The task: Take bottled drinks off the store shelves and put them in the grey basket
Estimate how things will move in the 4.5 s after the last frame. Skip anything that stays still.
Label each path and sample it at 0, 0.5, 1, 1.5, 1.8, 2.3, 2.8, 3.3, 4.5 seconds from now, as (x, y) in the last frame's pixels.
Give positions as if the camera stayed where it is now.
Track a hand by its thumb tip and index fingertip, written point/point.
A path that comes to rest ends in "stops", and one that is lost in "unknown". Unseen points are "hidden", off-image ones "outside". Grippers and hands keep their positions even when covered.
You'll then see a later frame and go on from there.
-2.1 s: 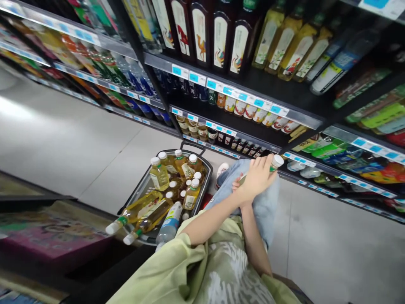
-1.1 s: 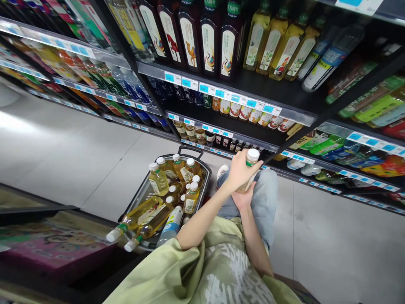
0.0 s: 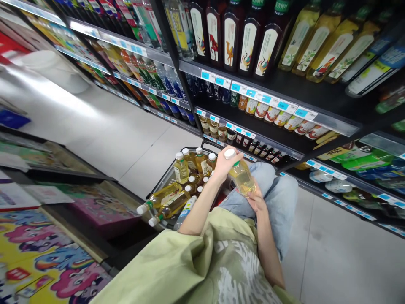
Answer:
yellow tea bottle with white cap: (241, 175) (233, 184) (175, 179) (186, 185) (199, 197) (199, 200) (194, 196) (163, 187) (171, 182)
left hand: (245, 155)/(236, 155) (226, 175)/(216, 177) (168, 168)/(163, 170) (194, 178)/(189, 181) (189, 158)/(186, 153) (182, 165)/(181, 158) (178, 164)/(175, 158) (177, 164)/(176, 159) (170, 173)/(172, 168)
right hand: (247, 193)/(250, 177) (244, 194)/(247, 177) (246, 186)/(245, 179) (183, 197)/(189, 174) (196, 207)/(197, 187) (196, 209)/(196, 190) (188, 205)/(191, 184) (158, 192)/(160, 176) (211, 195)/(208, 191)

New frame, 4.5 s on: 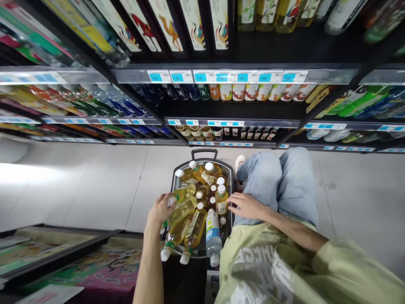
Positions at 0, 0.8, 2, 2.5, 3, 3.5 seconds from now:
left hand: (174, 203)/(174, 196) (176, 215)/(173, 208) (277, 202)/(276, 204) (273, 200)/(272, 202) (269, 198)/(267, 199) (270, 198)/(271, 200)
right hand: (230, 207)/(224, 205) (270, 188)/(266, 189) (272, 172)/(270, 171) (269, 163)/(269, 163) (279, 152)/(278, 152) (288, 128)/(285, 127)

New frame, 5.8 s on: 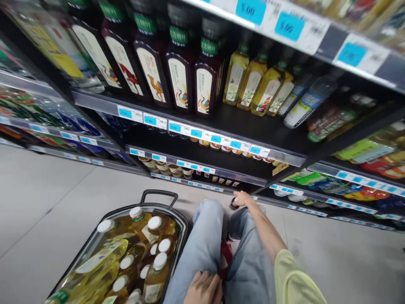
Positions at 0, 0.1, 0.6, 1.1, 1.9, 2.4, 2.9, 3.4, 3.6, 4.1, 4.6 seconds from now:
dark tea bottle with camel label: (235, 203) (231, 211) (242, 269) (241, 272) (249, 268) (243, 267) (248, 269) (246, 266) (251, 266) outside outside
right hand: (234, 204)/(236, 199) (233, 210)/(234, 205) (259, 260)/(258, 247) (255, 238)/(251, 236) (274, 240)/(271, 243) (270, 243)/(267, 246) (267, 244)/(267, 243) (267, 243)/(266, 240) (267, 244)/(267, 240) outside/(251, 303) outside

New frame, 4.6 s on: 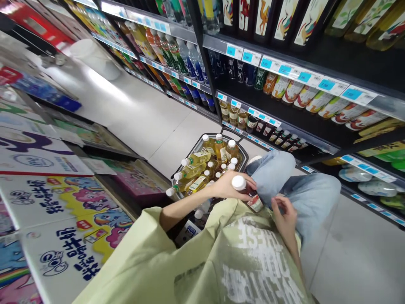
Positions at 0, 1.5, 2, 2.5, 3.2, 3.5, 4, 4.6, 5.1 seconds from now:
dark tea bottle with camel label: (250, 196) (212, 201) hidden hidden hidden hidden hidden hidden hidden
left hand: (254, 202)/(256, 189) (207, 211)/(214, 207) unknown
right hand: (272, 201)/(273, 201) (264, 199)/(265, 202) (263, 196)/(264, 200) (264, 196)/(264, 200) (262, 195)/(260, 194) (273, 178)/(270, 174) (294, 146)/(297, 142) (287, 146)/(290, 146) (285, 154)/(285, 152)

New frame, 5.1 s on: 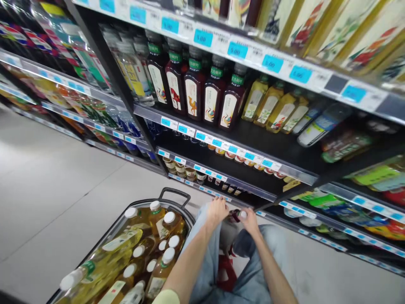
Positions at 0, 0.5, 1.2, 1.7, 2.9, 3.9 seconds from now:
dark tea bottle with camel label: (236, 216) (252, 264) (251, 264) (254, 267) (255, 273) (247, 281)
left hand: (225, 206)/(225, 202) (244, 288)/(247, 250) outside/(242, 262) outside/(249, 277) (249, 296)/(247, 273) (249, 302)/(250, 276)
right hand: (239, 215)/(239, 212) (271, 241)/(271, 234) (267, 233)/(268, 236) (273, 236)/(269, 231) (266, 236)/(267, 228) (252, 248)/(253, 238)

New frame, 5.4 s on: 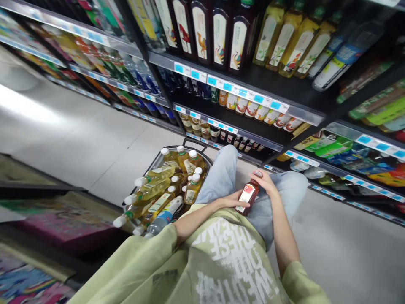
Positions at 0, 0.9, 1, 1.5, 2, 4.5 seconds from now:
dark tea bottle with camel label: (248, 195) (224, 205) (228, 209) (186, 199) (183, 208) (183, 207)
left hand: (249, 207)/(252, 193) (222, 210)/(220, 198) (217, 213)/(214, 202) (179, 205)/(173, 200) (174, 213)/(182, 205) (182, 208)/(187, 201)
right hand: (249, 175)/(253, 174) (226, 204)/(225, 204) (236, 200)/(237, 199) (240, 195)/(242, 194) (238, 195)/(239, 195) (231, 196)/(231, 197)

